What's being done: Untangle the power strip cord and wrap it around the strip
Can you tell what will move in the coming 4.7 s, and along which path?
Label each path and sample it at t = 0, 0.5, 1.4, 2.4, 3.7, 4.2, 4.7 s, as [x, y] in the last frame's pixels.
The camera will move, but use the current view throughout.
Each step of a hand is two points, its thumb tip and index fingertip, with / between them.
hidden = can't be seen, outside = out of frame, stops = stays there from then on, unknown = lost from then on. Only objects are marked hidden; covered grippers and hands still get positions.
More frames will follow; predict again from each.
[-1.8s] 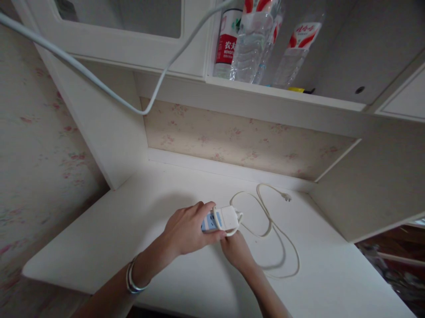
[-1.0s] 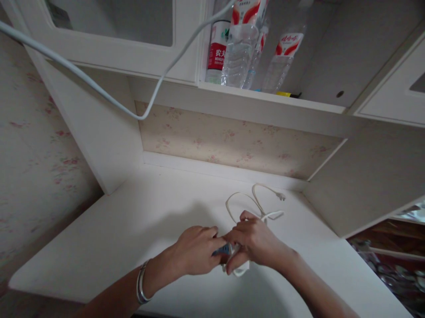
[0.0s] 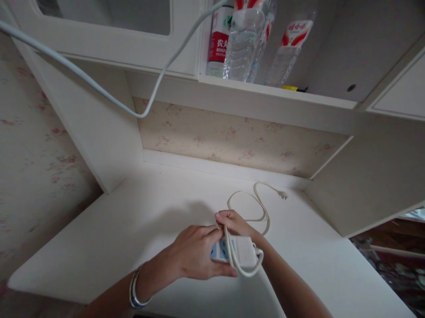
white power strip with cord: [232, 251] [230, 232] [225, 233] [227, 233] [238, 254] [238, 255] [225, 221]
left hand: [237, 279]/[224, 246] [234, 251]/[226, 218] [221, 247]/[223, 220] [230, 250]/[223, 226] [227, 250]/[228, 247] [233, 262]/[228, 251] [218, 226]/[214, 219]

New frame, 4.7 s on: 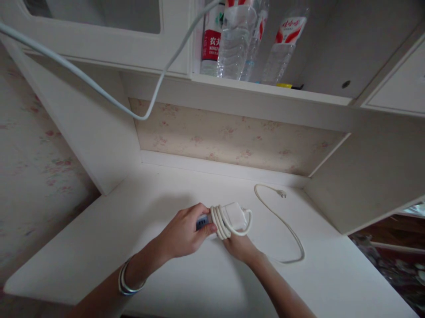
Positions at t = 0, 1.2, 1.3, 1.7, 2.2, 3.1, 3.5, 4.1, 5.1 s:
white power strip with cord: [221, 221] [226, 251] [229, 262] [233, 269] [230, 238] [226, 249] [238, 272] [230, 231] [234, 251]
left hand: [214, 227]/[210, 219] [208, 258]/[217, 247] [210, 270]/[218, 257] [209, 278]/[221, 261] [212, 250]/[221, 227] [211, 257]/[218, 245] [217, 284]/[227, 263] [217, 248]/[224, 229] [224, 271]/[222, 249]

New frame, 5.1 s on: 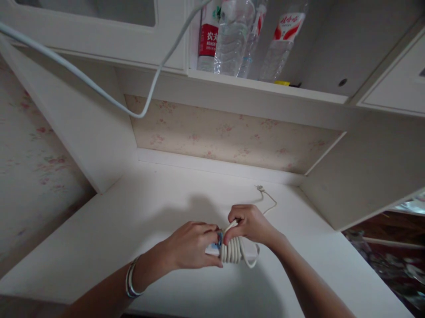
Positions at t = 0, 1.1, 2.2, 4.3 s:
white power strip with cord: [231, 248] [231, 241] [226, 247] [234, 236]
left hand: [221, 268]/[219, 246] [222, 264]/[220, 240] [217, 271]/[215, 257] [221, 258]/[220, 235]
right hand: [224, 238]/[234, 227] [222, 248]/[219, 250] [224, 265]/[227, 259] [225, 250]/[219, 250]

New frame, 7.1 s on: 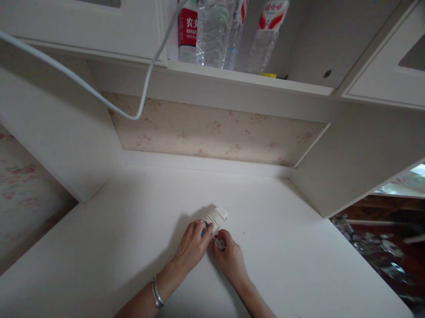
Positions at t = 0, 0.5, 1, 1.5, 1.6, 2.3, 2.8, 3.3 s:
left hand: [209, 235]/[213, 225] [215, 246]/[223, 234] [213, 249]/[217, 238] [214, 250]/[217, 230] [214, 249]/[215, 227] [222, 242]/[212, 224] [216, 232]/[212, 218] [212, 233]/[213, 224]

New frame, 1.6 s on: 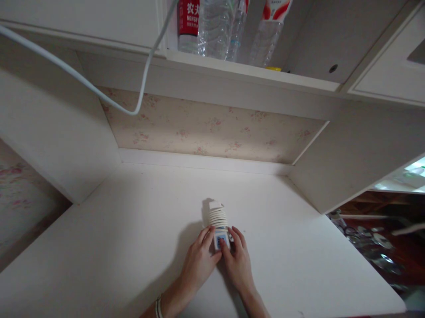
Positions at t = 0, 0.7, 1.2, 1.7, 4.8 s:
white power strip with cord: [218, 224] [217, 228] [214, 227] [215, 227] [265, 209]
left hand: [216, 249]/[216, 227] [225, 242]/[213, 223] [218, 233]/[213, 217] [214, 234]/[215, 224] [190, 254]/[190, 262]
right hand: [225, 241]/[227, 230] [225, 242]/[225, 229] [227, 250]/[233, 229] [231, 244]/[234, 229] [262, 216]/[283, 207]

